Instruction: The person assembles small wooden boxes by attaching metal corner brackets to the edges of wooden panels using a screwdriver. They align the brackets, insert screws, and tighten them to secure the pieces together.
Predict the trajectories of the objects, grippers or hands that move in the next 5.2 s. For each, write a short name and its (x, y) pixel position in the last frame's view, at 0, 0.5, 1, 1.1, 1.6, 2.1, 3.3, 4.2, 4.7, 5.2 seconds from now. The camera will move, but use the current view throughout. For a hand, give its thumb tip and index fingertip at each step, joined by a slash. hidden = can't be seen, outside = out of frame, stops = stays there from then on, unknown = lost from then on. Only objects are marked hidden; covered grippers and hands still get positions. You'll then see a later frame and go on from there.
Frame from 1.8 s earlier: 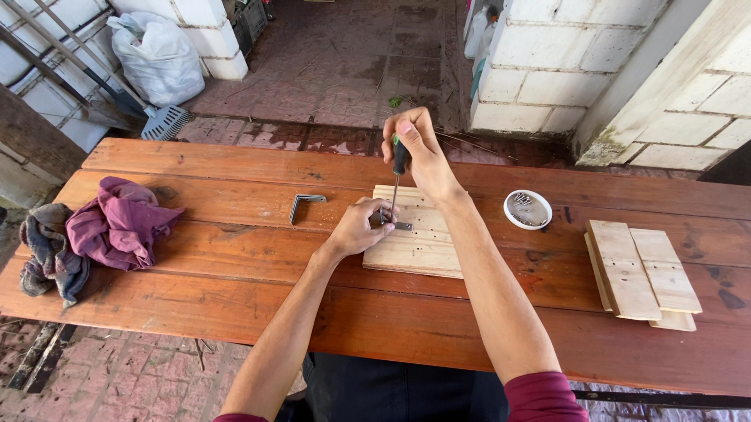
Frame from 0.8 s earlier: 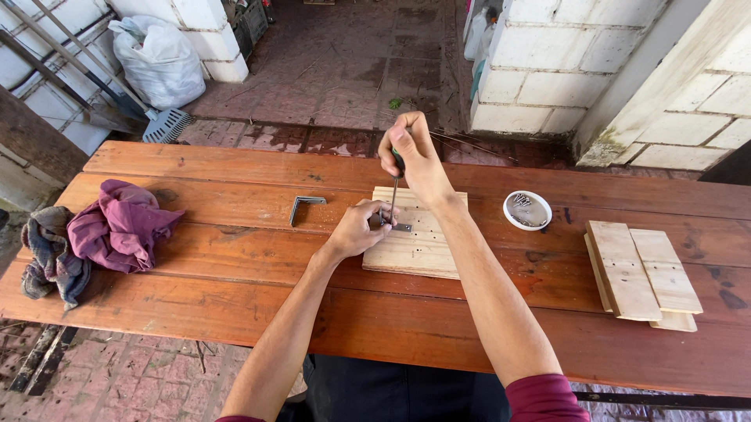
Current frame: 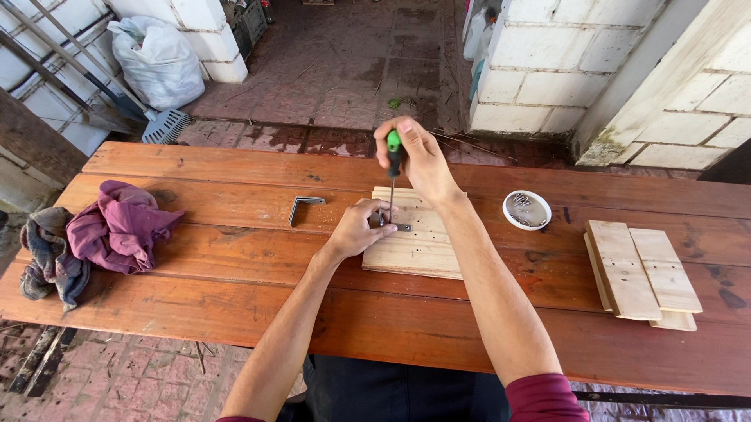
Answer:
green and black screwdriver: (393, 175) (390, 177) (389, 177) (393, 176) (389, 180) (388, 177) (505, 251) (516, 258) stops
small metal screw: (391, 224) (391, 224) (391, 224) (391, 224) (391, 224) (387, 220) hidden (386, 214) (432, 218) (536, 207)
left hand: (395, 229)/(394, 213) (394, 228)/(395, 211) (394, 229)/(394, 213) (395, 228)/(395, 214) (391, 228)/(396, 215) (392, 225)/(393, 212) (397, 222)/(396, 203) (396, 220)/(395, 192) (400, 222)/(390, 188) (396, 218)/(396, 202)
right hand: (402, 119)/(378, 133) (394, 124)/(373, 139) (394, 128)/(377, 136) (403, 121)/(381, 134) (393, 126)/(372, 143) (395, 125)/(373, 137) (506, 270)/(517, 274) (394, 220)/(388, 214) (437, 221)/(432, 214) (538, 212)/(533, 206)

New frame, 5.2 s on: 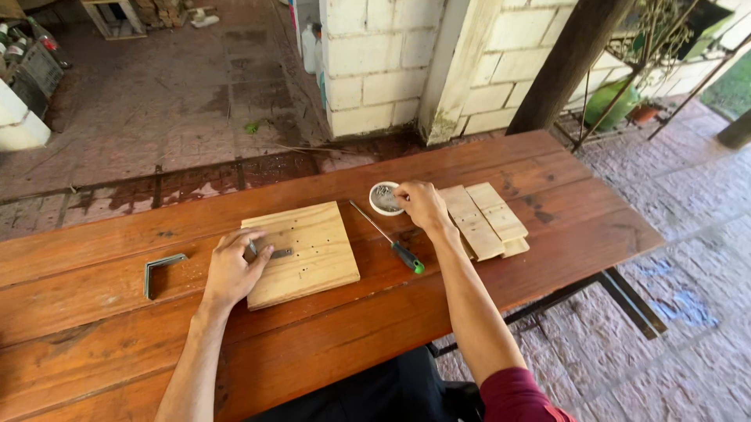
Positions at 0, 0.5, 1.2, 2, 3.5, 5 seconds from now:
green and black screwdriver: (392, 243) (392, 243) (363, 188) (278, 203) (269, 202) (223, 271)
left hand: (271, 248)/(266, 231) (264, 260)/(257, 248) (257, 265)/(255, 257) (260, 265)/(257, 257) (260, 265)/(257, 257) (238, 240)/(260, 225)
right hand: (398, 199)/(392, 195) (369, 199)/(369, 195) (356, 164)/(374, 138) (278, 165)/(262, 176) (260, 207)/(254, 191) (264, 263)/(256, 247)

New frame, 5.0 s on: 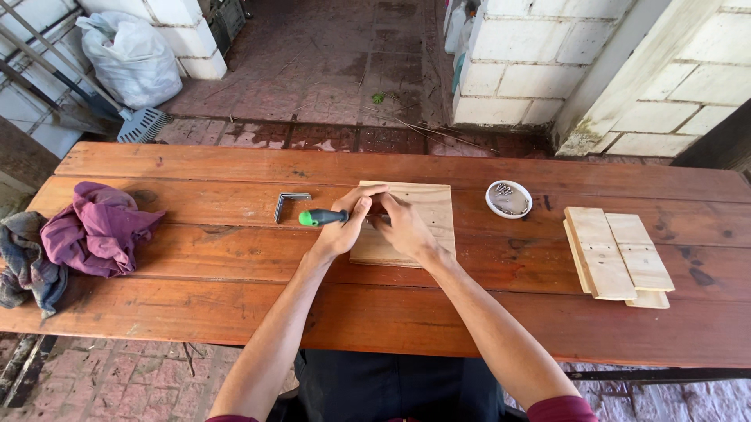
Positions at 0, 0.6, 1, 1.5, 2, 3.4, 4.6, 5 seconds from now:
green and black screwdriver: (343, 217) (402, 162) (396, 170) (397, 172) (407, 172) (398, 170) (400, 169) (413, 167)
left hand: (367, 194)/(387, 186) (381, 219)/(386, 193) (375, 217)/(386, 202) (383, 216)/(378, 178) (393, 221)/(393, 195) (392, 223)/(395, 205) stops
right hand: (376, 222)/(373, 205) (392, 190)/(394, 185) (389, 194)/(394, 189) (393, 202)/(392, 190) (391, 199)/(395, 196) (390, 194)/(393, 188) (393, 191)/(393, 178) (405, 191)/(400, 177)

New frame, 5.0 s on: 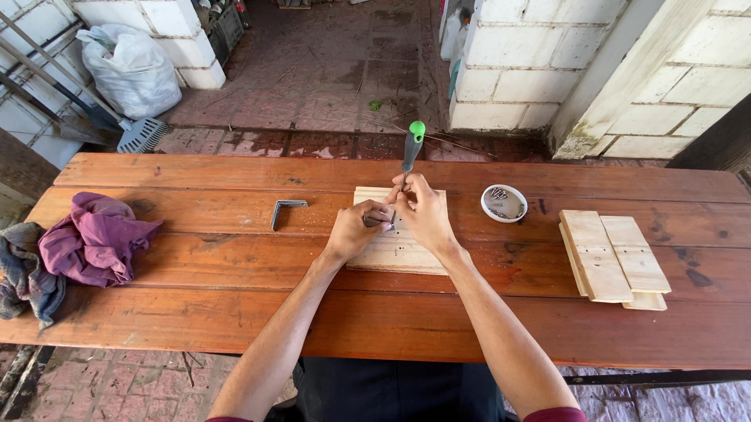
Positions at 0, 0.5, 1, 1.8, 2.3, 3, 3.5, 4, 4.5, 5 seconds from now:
green and black screwdriver: (406, 171) (470, 220) (483, 228) stops
metal corner bracket: (378, 223) (379, 224) (380, 224) (383, 227) (387, 228) (386, 227) (384, 228) (311, 198) (297, 205) (295, 204)
small metal screw: (392, 225) (392, 225) (386, 217) (384, 214) (463, 219) (515, 200) hidden hidden hidden hidden
left hand: (388, 228)/(390, 213) (390, 227)/(392, 213) (388, 219)/(390, 208) (377, 211)/(380, 212) (383, 219)/(386, 215) (384, 219)/(386, 211) (375, 231)/(372, 219) (303, 216)/(311, 204) (287, 222)/(287, 193) (286, 210)/(287, 203)
right hand: (399, 195)/(394, 181) (474, 242)/(481, 244) (401, 227)/(402, 220) (394, 222)/(388, 217) (467, 225)/(463, 220) (516, 205)/(517, 202) (485, 199)/(483, 197) (467, 211)/(464, 207) (441, 241)/(435, 235) (435, 239)/(433, 238)

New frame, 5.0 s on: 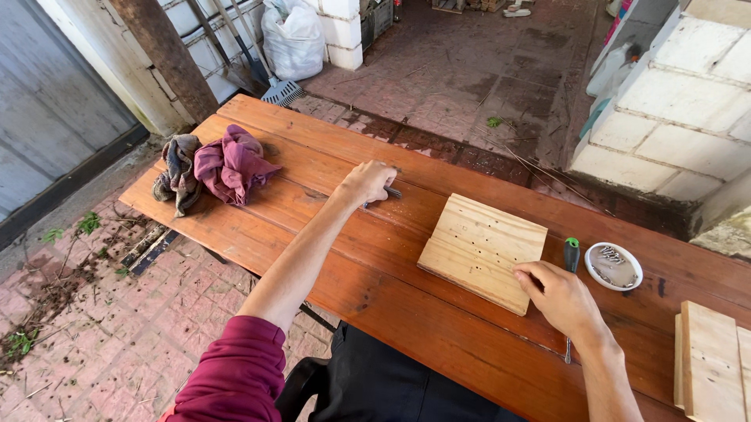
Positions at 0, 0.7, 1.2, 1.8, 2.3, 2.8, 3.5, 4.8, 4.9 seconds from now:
small wooden plank with drilled holes: (712, 363) (712, 363) (712, 363) (712, 363) (712, 363) (712, 363) (733, 368) (498, 228) (499, 228)
left hand: (379, 193)/(383, 187) (415, 200)/(420, 183) (458, 243)/(470, 213) (449, 251)/(462, 212) (448, 251)/(462, 212) (467, 249)/(467, 214) (472, 255)/(468, 221) (467, 244)/(466, 187) (468, 247)/(465, 193)
right hand: (516, 274)/(513, 272) (519, 274)/(516, 271) (533, 276)/(534, 258) (528, 283)/(533, 257) (527, 282)/(532, 257) (531, 278)/(533, 258) (697, 376)/(747, 383) (522, 259)/(553, 223) (518, 259)/(572, 220)

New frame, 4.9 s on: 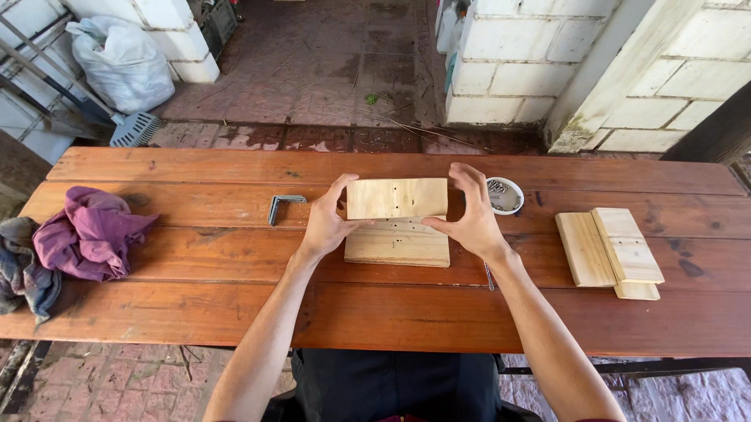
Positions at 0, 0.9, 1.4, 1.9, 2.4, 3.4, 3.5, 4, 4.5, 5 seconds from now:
small wooden plank with drilled holes: (397, 198) (399, 199) (399, 199) (399, 198) (399, 197) (398, 201) (398, 203) (396, 209) (393, 219) (391, 219)
left hand: (378, 225)/(357, 175) (377, 224)/(359, 171) (374, 223)/(358, 172) (374, 222)/(353, 164) (374, 223)/(353, 165) (376, 228)/(360, 177) (373, 228)/(360, 184) (369, 236)/(371, 192) (371, 243)/(369, 200) (280, 204)/(276, 196)
right hand: (422, 219)/(450, 169) (426, 222)/(445, 176) (426, 224)/(445, 177) (425, 223)/(443, 174) (425, 221)/(446, 171) (426, 222)/(444, 174) (426, 224)/(443, 175) (424, 229)/(435, 182) (423, 241)/(432, 203) (421, 239)/(430, 204)

